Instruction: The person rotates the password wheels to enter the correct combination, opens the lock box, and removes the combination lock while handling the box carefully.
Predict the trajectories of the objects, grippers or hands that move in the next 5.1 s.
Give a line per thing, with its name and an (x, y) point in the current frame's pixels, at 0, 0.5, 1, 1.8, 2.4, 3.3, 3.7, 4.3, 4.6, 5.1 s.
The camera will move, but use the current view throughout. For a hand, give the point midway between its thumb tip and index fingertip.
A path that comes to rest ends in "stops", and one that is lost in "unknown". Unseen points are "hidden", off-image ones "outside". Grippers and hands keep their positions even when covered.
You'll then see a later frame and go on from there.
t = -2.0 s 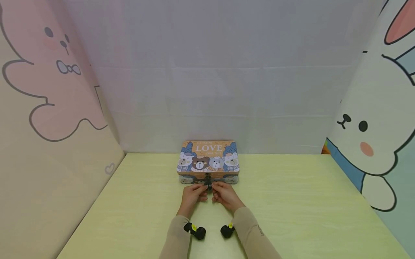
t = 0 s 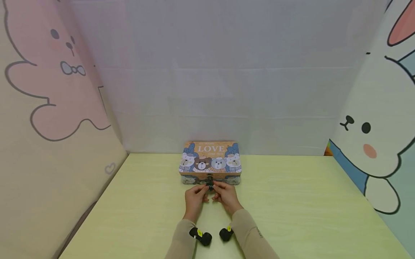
small black combination padlock: (211, 185) (210, 185) (209, 184) (208, 183) (210, 183) (215, 188) (218, 192) (223, 197) (226, 199) (232, 204)
left hand: (207, 186) (206, 186) (205, 185) (204, 183) (205, 184) (210, 189) (213, 192) (218, 199) (223, 198) (230, 203)
right hand: (212, 184) (212, 184) (210, 185) (209, 185) (211, 185) (217, 189) (219, 191) (224, 196) (228, 198) (234, 203)

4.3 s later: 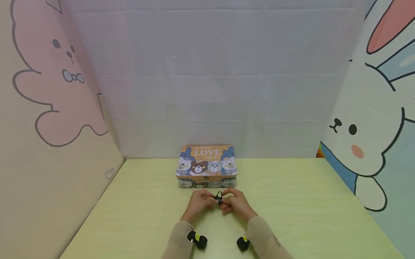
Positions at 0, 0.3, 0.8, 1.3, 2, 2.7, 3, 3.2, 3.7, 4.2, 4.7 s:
small black combination padlock: (219, 199) (222, 200) (228, 205) (234, 212) (241, 222) (244, 231) stops
left hand: (215, 201) (219, 200) (226, 204) (233, 210) (241, 223) (243, 231) (243, 234) stops
right hand: (221, 198) (224, 200) (230, 204) (236, 210) (243, 221) (246, 229) stops

